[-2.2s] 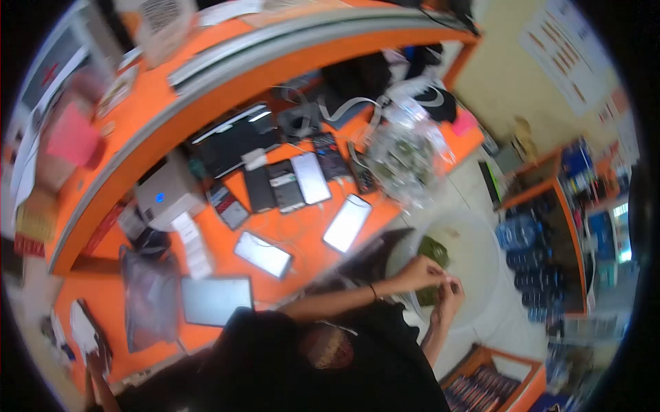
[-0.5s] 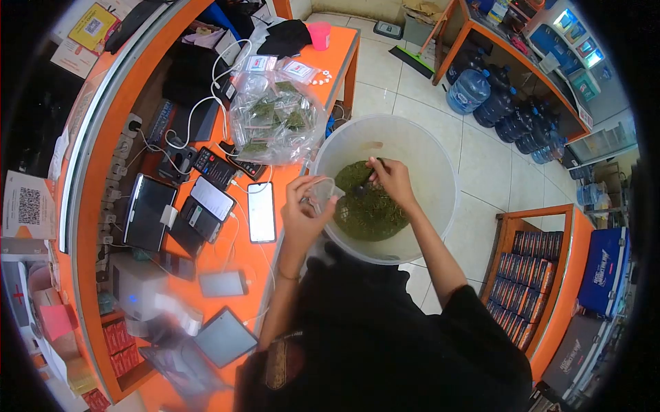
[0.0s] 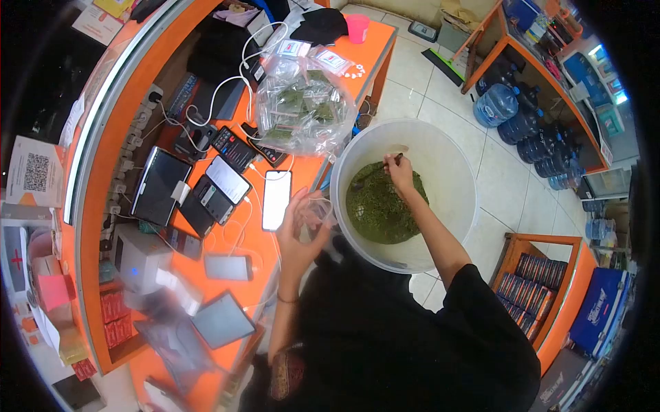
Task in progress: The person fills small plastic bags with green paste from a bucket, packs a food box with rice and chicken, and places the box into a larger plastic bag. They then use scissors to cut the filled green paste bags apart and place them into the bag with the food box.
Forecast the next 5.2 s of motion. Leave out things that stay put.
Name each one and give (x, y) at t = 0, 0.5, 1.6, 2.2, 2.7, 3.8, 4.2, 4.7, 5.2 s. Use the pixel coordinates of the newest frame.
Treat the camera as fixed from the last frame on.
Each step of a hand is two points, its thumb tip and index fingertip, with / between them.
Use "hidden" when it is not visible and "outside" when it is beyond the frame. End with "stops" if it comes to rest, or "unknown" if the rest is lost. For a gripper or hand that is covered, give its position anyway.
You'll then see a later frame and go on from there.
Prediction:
small clear plastic bag: (315, 213) (317, 203) (395, 176) (400, 201) (404, 208) (309, 129) hidden hidden hidden
dark spoon: (377, 170) (374, 177) (437, 206) (420, 178) hidden hidden hidden hidden hidden
left hand: (327, 220)/(304, 187) (335, 211)/(311, 178) (406, 185)/(394, 140) (395, 197)/(392, 175) (400, 193)/(401, 187) (318, 127)/(307, 114) (144, 287)/(138, 291) (132, 290)/(123, 292) (130, 312)/(127, 311)
right hand: (387, 151)/(384, 158) (391, 160)/(382, 167) (431, 239)/(435, 226) (411, 196)/(413, 191) (420, 205)/(420, 203) (391, 231)/(394, 226) (381, 194)/(382, 182) (153, 297)/(151, 290) (116, 307)/(109, 303)

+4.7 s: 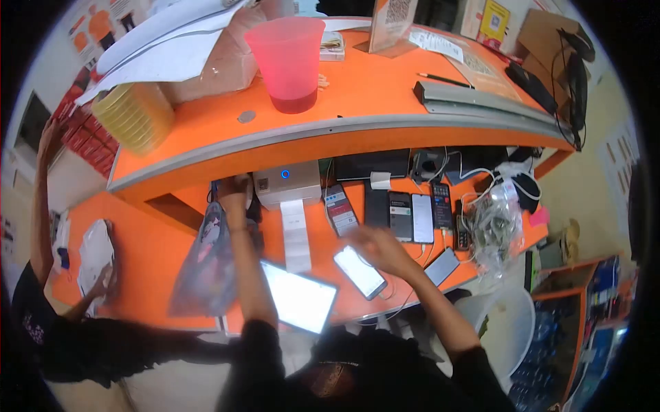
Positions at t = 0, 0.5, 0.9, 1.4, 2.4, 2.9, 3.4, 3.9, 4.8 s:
white paper receipt: (243, 197) (240, 200) (239, 202) (254, 207) outside outside hidden hidden hidden
left hand: (246, 175)/(233, 163) (252, 200)/(246, 192) (273, 207)/(262, 196) (276, 214)/(268, 211) outside unknown
right hand: (351, 242)/(348, 232) (234, 171)/(229, 157) (259, 211)/(252, 207) (276, 211)/(272, 209) outside outside outside outside outside

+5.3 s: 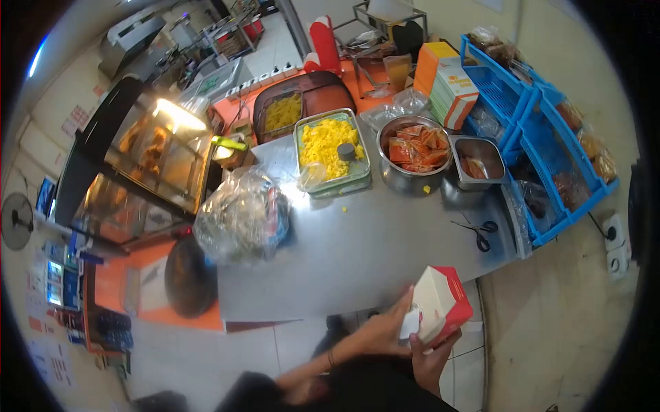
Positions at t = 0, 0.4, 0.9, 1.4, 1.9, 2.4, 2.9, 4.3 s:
white paper receipt: (410, 323) (369, 291) (279, 302) (256, 305) (277, 291) (246, 352) (234, 342) (210, 379)
red and white food box: (440, 305) (418, 291) (392, 228) (396, 235) stops
crumpled used plastic glove: (311, 177) (311, 177) (311, 177) (291, 190) (294, 262) (347, 195) (323, 220) (235, 347)
left hand: (415, 343)/(411, 284) (372, 293)/(386, 292) (286, 295)/(285, 285) (264, 298)/(261, 288) (288, 286)/(278, 278) (256, 342)/(252, 336) (240, 331)/(239, 326) (203, 361)/(201, 356)
right hand: (417, 333)/(452, 315) (446, 292)/(438, 284) (405, 204)/(414, 187) (295, 187)/(299, 182) (309, 277)/(305, 268) (349, 191)/(349, 185) (327, 222)/(321, 217) (240, 348)/(237, 350)

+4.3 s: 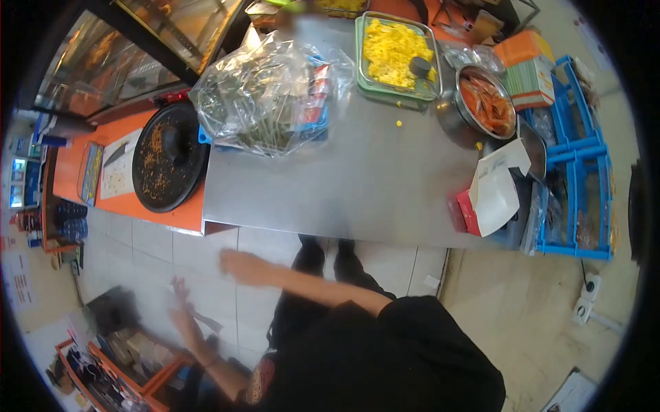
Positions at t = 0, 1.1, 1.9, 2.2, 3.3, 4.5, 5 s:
white paper receipt: (192, 311) (169, 332) (257, 402) (261, 390) outside outside outside
crumpled used plastic glove: (223, 263) (189, 187) (203, 40) (153, 193) outside hidden hidden
left hand: (184, 287)/(178, 277) (161, 314)/(160, 311) (251, 391)/(252, 391) (257, 390)/(262, 385) outside outside outside
right hand: (231, 266)/(226, 268) (195, 194)/(195, 192) (204, 57)/(207, 56) (150, 186)/(142, 183) outside outside outside

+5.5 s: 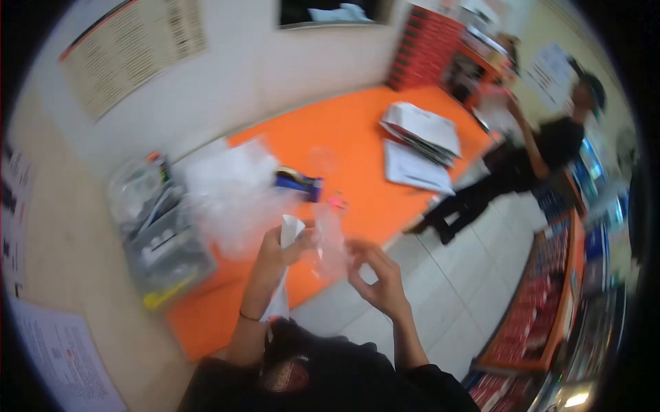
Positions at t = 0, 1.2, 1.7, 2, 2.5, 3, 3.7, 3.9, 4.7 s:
white paper receipt: (289, 242) (552, 359) (551, 391) (554, 401) (559, 389) (561, 391) (565, 391) (559, 396) (551, 392)
clear disposable plastic glove: (329, 241) (546, 381) (551, 409) outside (553, 410) (561, 406) (562, 401) (564, 398) hidden
left hand: (313, 231)/(311, 226) (551, 367)/(550, 367) (549, 398)/(547, 397) (551, 405)/(551, 406) (556, 397)/(555, 397) (557, 397)/(559, 395) (564, 397)/(563, 395) (558, 398)/(560, 399) outside
right hand: (351, 269)/(358, 257) (555, 378)/(551, 382) unknown

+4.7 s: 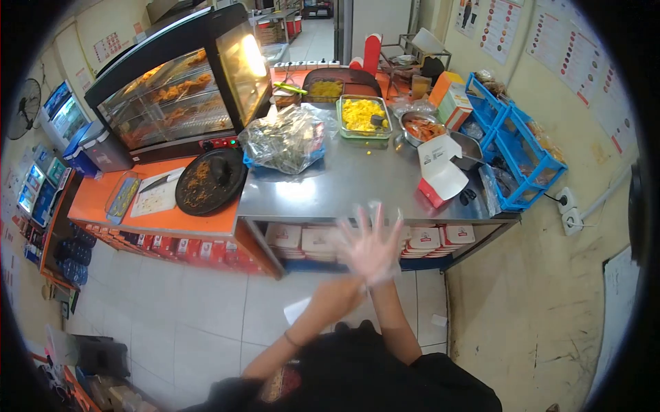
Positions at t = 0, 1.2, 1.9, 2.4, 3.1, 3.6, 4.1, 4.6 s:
white paper receipt: (299, 310) (90, 258) (71, 213) (70, 162) (66, 140) (59, 125) (62, 114) (63, 116)
red and white food box: (440, 172) (210, 173) (169, 194) (179, 200) stops
blue cooler lid: (74, 145) (74, 145) (74, 145) (74, 145) (66, 145) (62, 135) (66, 127) (65, 130)
paper-wrapped rice portion: hidden hidden hidden hidden hidden (73, 146) (82, 144) (90, 142)
left hand: (363, 288)/(358, 280) (77, 251)/(84, 225) (67, 208)/(64, 202) (67, 165)/(67, 163) (67, 149)/(65, 145) (60, 127)/(58, 125) (63, 118)/(63, 115) (64, 119)/(64, 115)
right hand: (399, 219)/(370, 198) (161, 192)/(173, 185) (128, 189)/(136, 185) (84, 184)/(87, 184) (70, 173)/(73, 172) (72, 142)/(73, 141) (95, 141)/(96, 141) (88, 144)/(89, 142)

